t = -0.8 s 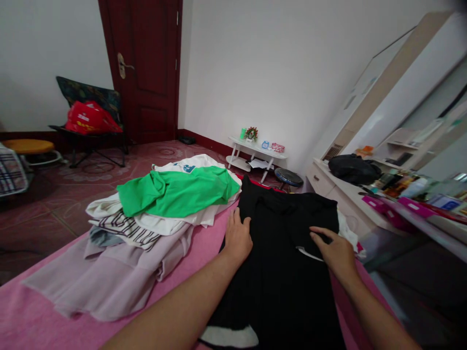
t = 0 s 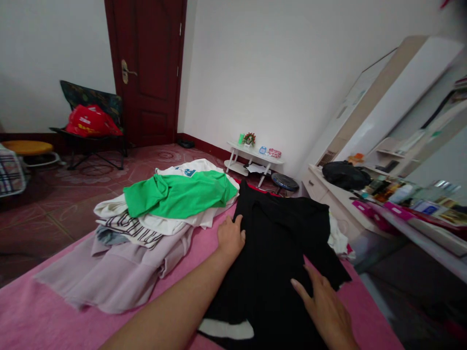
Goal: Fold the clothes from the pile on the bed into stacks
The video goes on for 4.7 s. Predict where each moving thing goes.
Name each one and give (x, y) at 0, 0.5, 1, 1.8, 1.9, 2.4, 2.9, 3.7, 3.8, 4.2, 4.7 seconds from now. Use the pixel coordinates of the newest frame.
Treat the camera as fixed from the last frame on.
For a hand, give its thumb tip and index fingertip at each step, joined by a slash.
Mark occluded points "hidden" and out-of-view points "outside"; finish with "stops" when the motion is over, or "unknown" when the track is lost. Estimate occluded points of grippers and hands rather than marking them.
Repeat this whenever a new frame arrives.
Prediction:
black top with white trim: (271, 261) (278, 277) (273, 293) (256, 266) (258, 266) (253, 268) (257, 297) (257, 326) (257, 324) (257, 296) (262, 292)
left hand: (243, 231)/(240, 216) (236, 251)/(241, 242) (234, 263)/(232, 253) (232, 229)/(231, 216) (233, 231)/(233, 217) (234, 233)/(234, 218) (238, 242)/(237, 230) outside outside outside outside
right hand: (297, 280)/(304, 267) (315, 302)/(306, 285) unknown

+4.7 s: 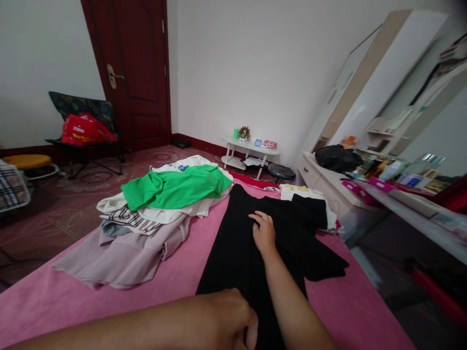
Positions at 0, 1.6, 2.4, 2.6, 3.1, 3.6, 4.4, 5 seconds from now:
black top with white trim: (252, 262) (257, 249) (258, 253) (258, 248) (263, 246) stops
left hand: outside (233, 203)/(238, 201) (244, 214)/(243, 204) (246, 213)/(247, 203) (245, 208)/(251, 198) (258, 219)/(256, 209) (259, 222)/(257, 210) (256, 238)/(252, 220)
right hand: (258, 224)/(249, 215) (240, 272)/(232, 240) unknown

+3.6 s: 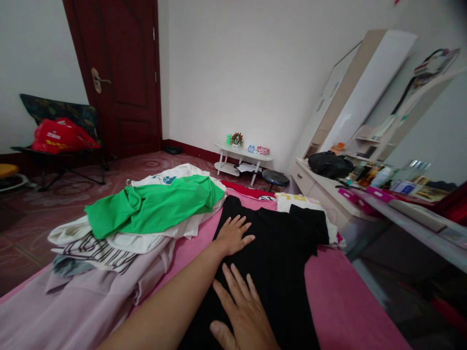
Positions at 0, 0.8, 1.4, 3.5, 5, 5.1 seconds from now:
black top with white trim: (263, 272) (265, 276) (263, 275) (262, 267) (250, 301) (247, 305)
left hand: (255, 237)/(253, 224) (256, 241)/(253, 226) (254, 263)/(248, 239) unknown
right hand: (212, 325)/(212, 281) (214, 324)/(213, 283) (276, 244)/(269, 237) (280, 221)/(279, 217) (300, 332)/(294, 294) outside/(301, 307)

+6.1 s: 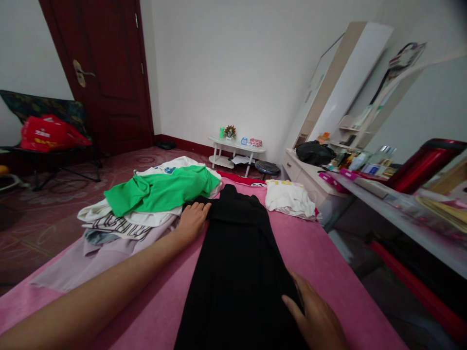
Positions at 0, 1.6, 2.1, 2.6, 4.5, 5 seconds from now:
black top with white trim: (235, 262) (230, 260) (232, 271) (232, 260) (228, 238) (230, 248)
left hand: (206, 217)/(212, 207) (245, 293)/(250, 299) (264, 273)/(265, 270) (257, 323)/(275, 304) unknown

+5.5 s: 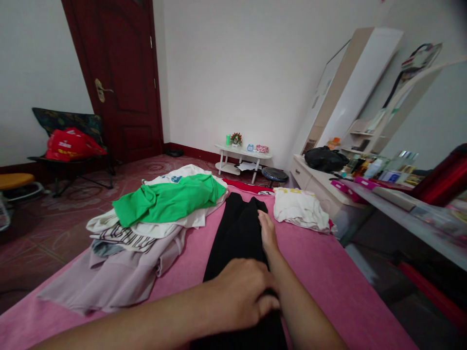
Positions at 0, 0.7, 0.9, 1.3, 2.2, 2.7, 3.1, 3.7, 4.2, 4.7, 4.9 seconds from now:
black top with white trim: (238, 258) (240, 279) (239, 292) (240, 302) (238, 292) (251, 249) (241, 252) stops
left hand: (272, 304)/(277, 293) (256, 259)/(251, 234) (254, 253)/(242, 229) (236, 294)/(243, 262) outside (225, 227)/(232, 231) unknown
right hand: (261, 217)/(257, 209) (246, 216)/(247, 208) (248, 220)/(250, 212) (259, 253)/(258, 236) outside/(248, 338) unknown

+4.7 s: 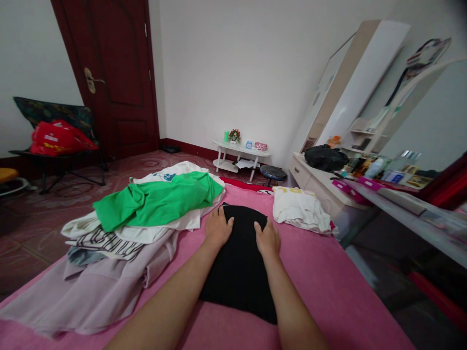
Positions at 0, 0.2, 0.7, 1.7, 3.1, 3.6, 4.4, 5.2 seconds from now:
black top with white trim: (241, 261) (240, 259) (253, 204) (248, 218) (244, 223) stops
left hand: (232, 217)/(222, 206) (229, 218)/(220, 203) (231, 210)/(240, 202) (248, 231)/(254, 230) (229, 222)/(235, 219) stops
right hand: (258, 222)/(268, 217) (257, 223)/(269, 215) (279, 219)/(275, 207) (259, 226)/(257, 218) (237, 243)/(243, 235) (246, 236)/(249, 229) (246, 236)/(248, 230) (249, 233)/(251, 227)

